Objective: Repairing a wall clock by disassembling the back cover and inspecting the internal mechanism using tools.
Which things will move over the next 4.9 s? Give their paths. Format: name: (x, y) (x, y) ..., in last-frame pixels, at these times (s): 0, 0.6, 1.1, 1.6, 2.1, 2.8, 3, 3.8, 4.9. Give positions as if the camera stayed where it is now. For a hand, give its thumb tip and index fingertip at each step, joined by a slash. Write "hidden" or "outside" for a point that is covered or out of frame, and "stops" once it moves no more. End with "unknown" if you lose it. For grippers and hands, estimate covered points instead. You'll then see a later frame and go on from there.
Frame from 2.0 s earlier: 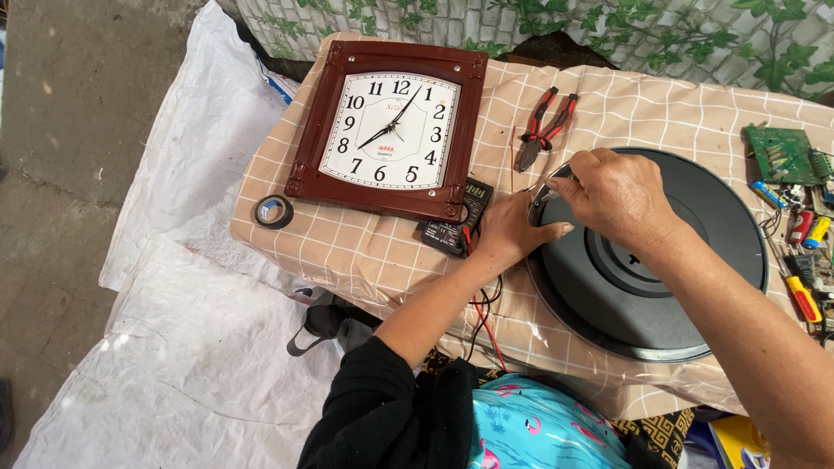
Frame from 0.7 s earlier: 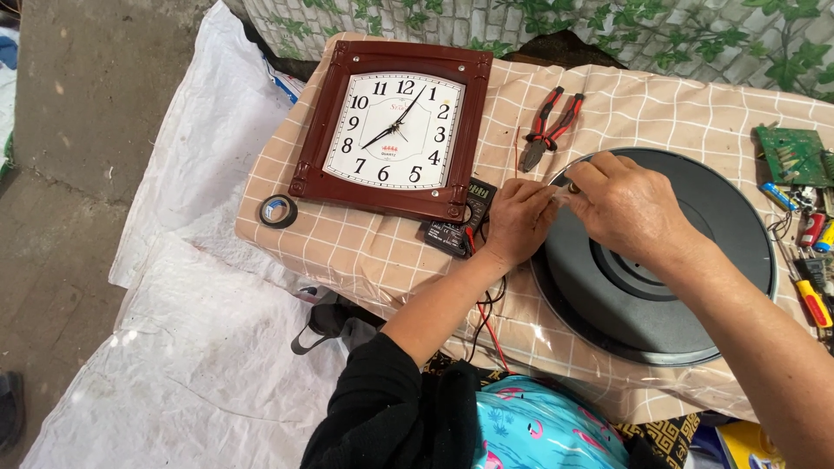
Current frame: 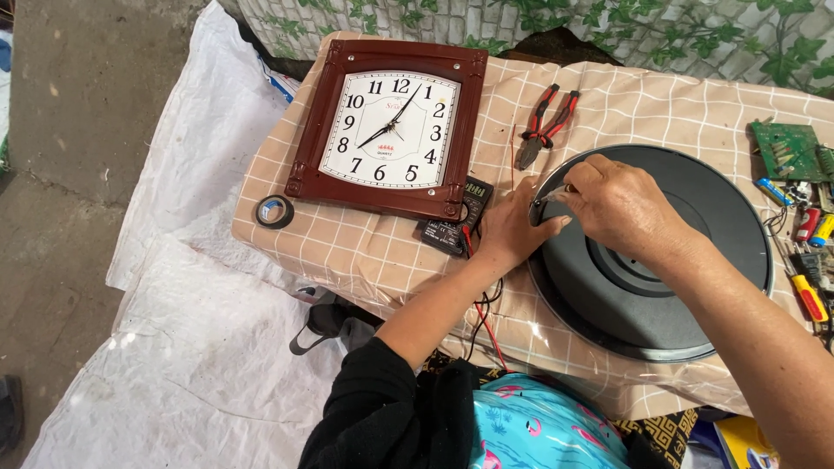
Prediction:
left hand: (565, 222)/(537, 180) (566, 222)/(536, 179) (568, 223)/(541, 180) (561, 204)/(546, 206) (554, 195)/(553, 193) (564, 219)/(534, 175) (565, 219)/(535, 175) (565, 220)/(541, 177) (554, 200)/(553, 194)
right hand: (561, 195)/(578, 189) (552, 185)/(581, 186) (548, 182)/(585, 187) (544, 186)/(583, 192) (553, 194)/(575, 188) (569, 192)/(583, 189) (562, 190)/(585, 190) (546, 182)/(583, 190) (547, 197)/(575, 193)

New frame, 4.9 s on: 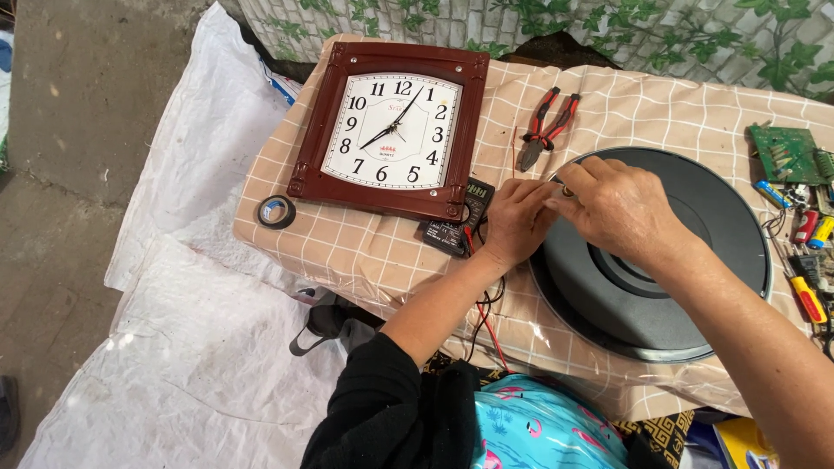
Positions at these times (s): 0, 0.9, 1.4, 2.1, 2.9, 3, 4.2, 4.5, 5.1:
left hand: (556, 198)/(556, 193) (572, 222)/(541, 176) (572, 223)/(540, 178) (567, 206)/(554, 196) (558, 200)/(556, 188) (561, 207)/(553, 180) (567, 219)/(537, 174) stops
right hand: (550, 195)/(578, 192) (561, 193)/(577, 190) (552, 183)/(582, 185) (546, 189)/(594, 193) (568, 195)/(576, 188) (573, 193)/(580, 188) (556, 188)/(579, 184) (557, 183)/(589, 185) (556, 183)/(603, 192)

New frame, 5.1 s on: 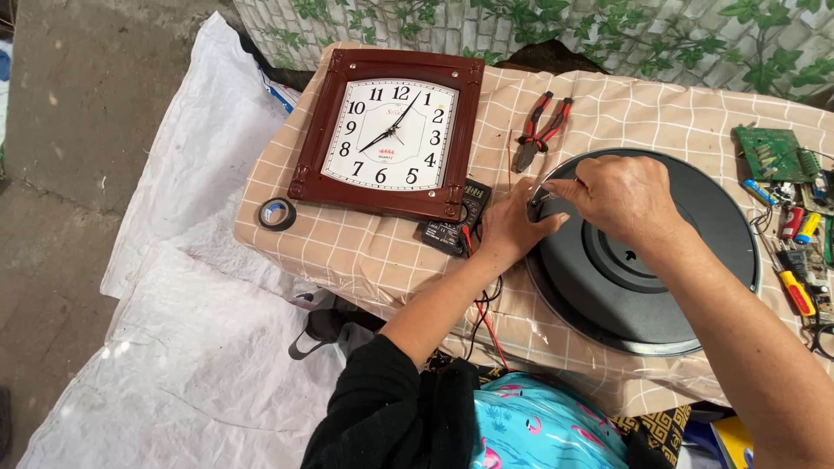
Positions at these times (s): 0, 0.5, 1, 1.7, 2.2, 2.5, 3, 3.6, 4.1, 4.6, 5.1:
clear-handled tester screwdriver: (542, 189) (702, 223) (756, 299) (753, 295) (758, 271) (778, 277) (810, 292) (803, 296) (797, 299) (788, 309) (789, 314)
round black wall clock: (642, 250) (642, 250) (642, 250) (646, 250) (643, 237) stops
left hand: (563, 221)/(535, 183) (568, 218)/(531, 202) (571, 218)/(532, 199) (570, 220)/(539, 204) (566, 220)/(533, 197) (564, 222)/(533, 202) (575, 221)/(559, 194) outside (646, 369)/(655, 356) (614, 355)/(624, 330) (628, 321)/(620, 337)
right hand: (552, 184)/(598, 193) (759, 213)/(766, 247) (829, 312)/(789, 307) (821, 311)/(792, 304) (825, 291)/(796, 290) (830, 296)/(796, 280) outside/(788, 269) outside/(800, 284) outside/(803, 292) outside/(807, 298) outside/(800, 286)

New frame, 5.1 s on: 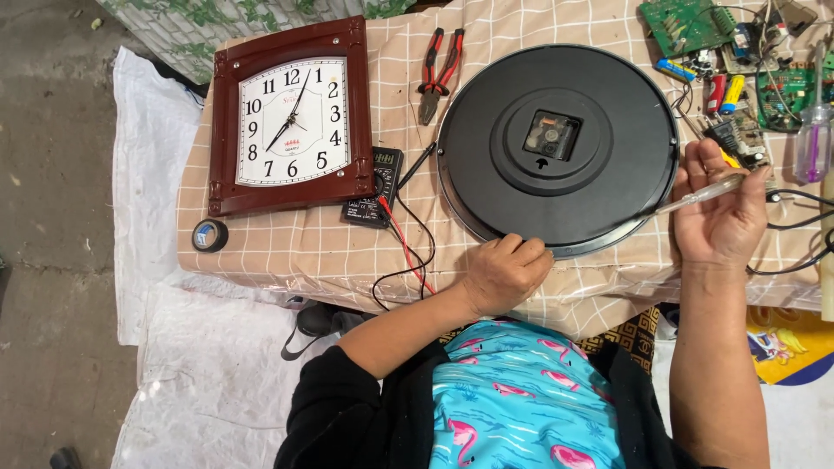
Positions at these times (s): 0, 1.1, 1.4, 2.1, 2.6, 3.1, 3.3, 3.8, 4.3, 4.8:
clear-handled tester screwdriver: (706, 193) (763, 182) hidden hidden hidden hidden hidden hidden hidden hidden
right hand: (762, 168)/(714, 160) (738, 178)/(747, 167) (720, 168)/(738, 156) (715, 164)/(711, 147) (711, 163)/(711, 145) (715, 155)/(707, 143) (711, 154)/(713, 147) (714, 170)/(708, 152) (719, 176)/(706, 159) (710, 157)/(715, 159)

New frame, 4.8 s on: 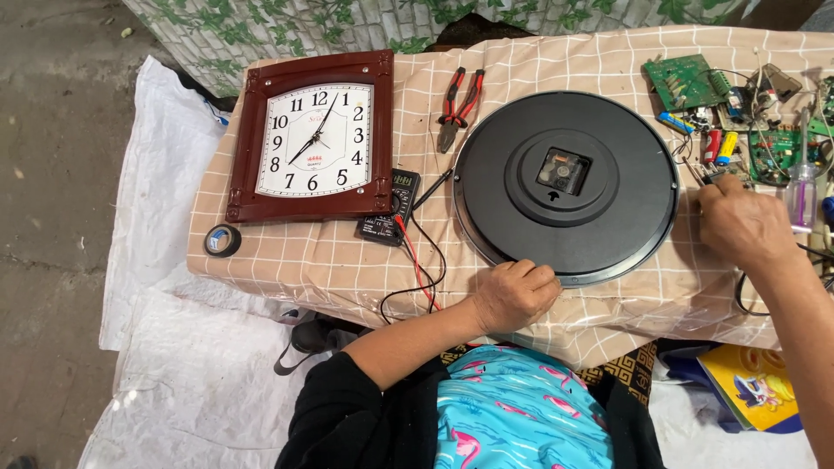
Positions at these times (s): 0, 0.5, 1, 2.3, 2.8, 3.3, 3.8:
clear-handled tester screwdriver: hidden (651, 302) (595, 353) (605, 333) (589, 302) (581, 300) hidden
left hand: (555, 281)/(549, 287) (562, 304)/(566, 291) (562, 321)/(562, 336) (555, 312)/(564, 315) (545, 306)/(562, 291) stops
right hand: (706, 201)/(711, 203) (633, 272)/(631, 269) (577, 328)/(574, 321) (588, 310)/(584, 305) (575, 282)/(571, 278) (572, 280)/(567, 275) (569, 291)/(566, 278)

